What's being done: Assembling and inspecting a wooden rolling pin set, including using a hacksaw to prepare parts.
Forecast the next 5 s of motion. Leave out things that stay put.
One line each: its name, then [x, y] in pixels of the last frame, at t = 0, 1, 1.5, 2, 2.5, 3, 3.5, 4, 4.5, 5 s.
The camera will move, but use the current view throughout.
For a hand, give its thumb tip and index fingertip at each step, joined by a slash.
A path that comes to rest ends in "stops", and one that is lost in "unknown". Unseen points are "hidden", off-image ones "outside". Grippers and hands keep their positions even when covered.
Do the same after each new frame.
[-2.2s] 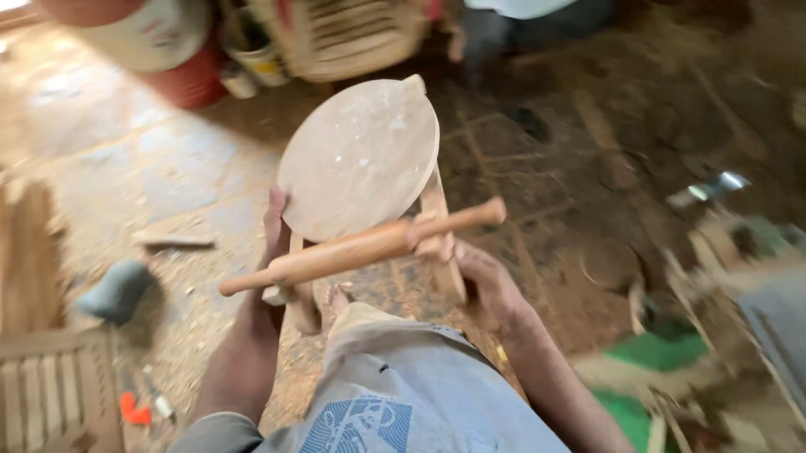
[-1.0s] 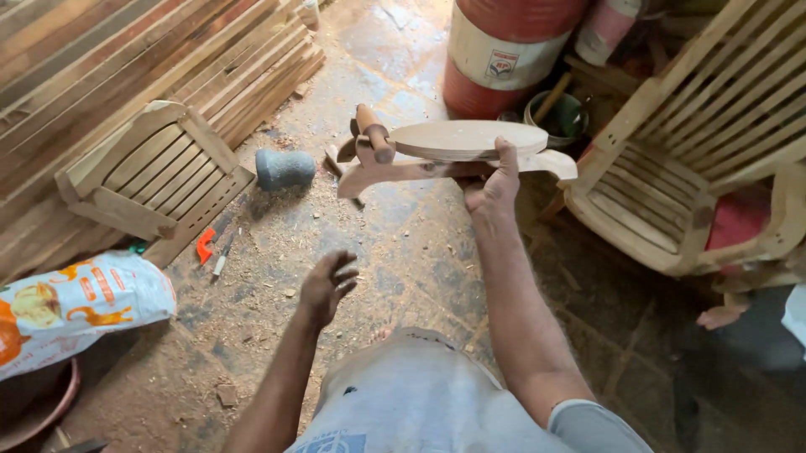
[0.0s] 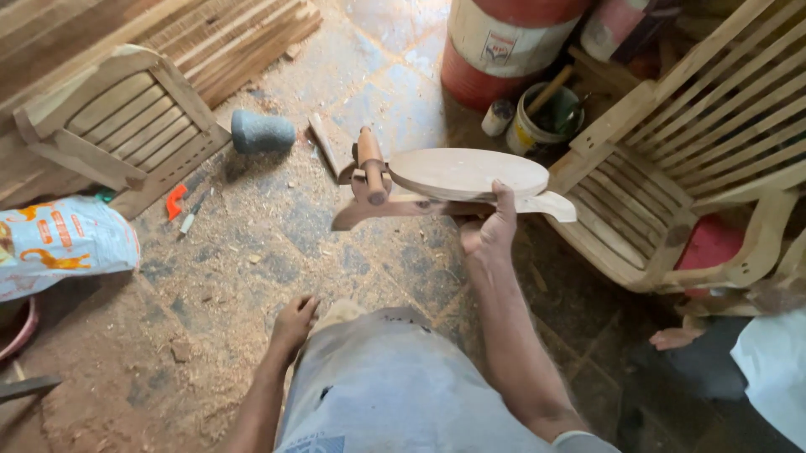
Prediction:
round wooden rolling board on stand with rolling pin: [451, 184] [578, 224] [632, 240] [616, 225] [616, 217] [610, 221] [627, 209] [634, 210] stops
left hand: [315, 300]/[317, 298] [535, 167]/[527, 177] [592, 208]/[582, 213] [587, 199]/[577, 199] [585, 189]/[572, 180] [567, 201]/[560, 187] [596, 194]/[583, 170] [453, 294]/[442, 289] [346, 300]/[339, 290] outside
right hand: [497, 185]/[491, 180] [602, 270]/[607, 260] [654, 274]/[653, 265] [613, 259]/[604, 256] [583, 292]/[577, 299] [572, 329]/[567, 334] [548, 370]/[542, 379] [526, 408]/[513, 408] [569, 343]/[567, 346] [537, 382]/[537, 381]

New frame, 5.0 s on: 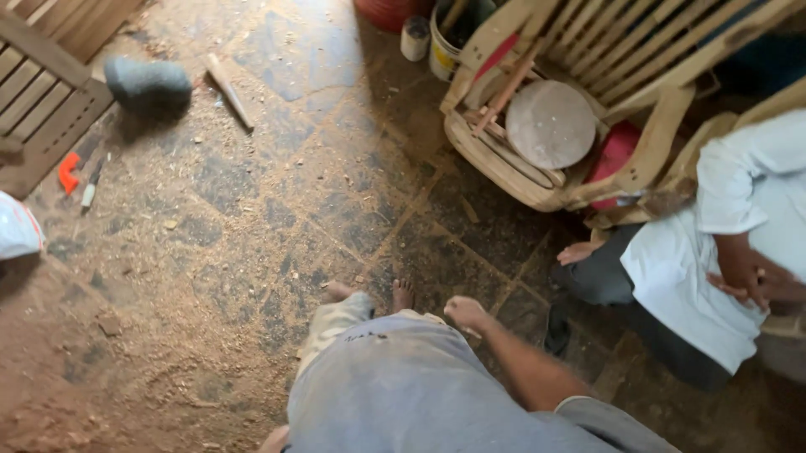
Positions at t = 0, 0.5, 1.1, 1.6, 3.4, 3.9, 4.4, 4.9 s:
left hand: [276, 429]/[281, 426] [282, 251]/[286, 250] [255, 203]/[263, 209] [237, 184]/[247, 187] [173, 226]/[189, 227] [159, 211]/[174, 210] [185, 212]/[199, 207] [210, 213]/[222, 207]
right hand: [445, 307]/[447, 306] [364, 119]/[367, 123] [202, 86]/[206, 85] [122, 119]/[129, 121] [88, 348]/[75, 359] [112, 309]/[111, 329] [163, 340]/[161, 346] [171, 271]/[175, 271]

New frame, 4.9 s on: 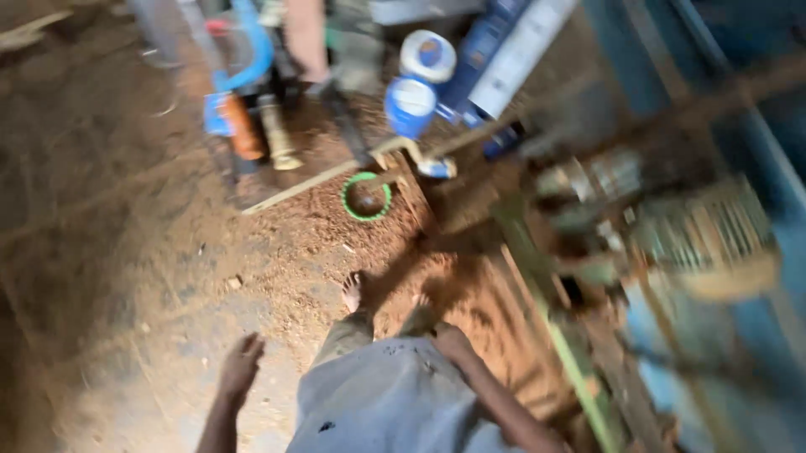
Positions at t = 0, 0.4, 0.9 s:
left hand: [265, 342]/[261, 335] [373, 396]/[361, 388] [373, 397]/[359, 397]
right hand: [427, 333]/[431, 329] [430, 357]/[428, 345] [414, 295]/[419, 292]

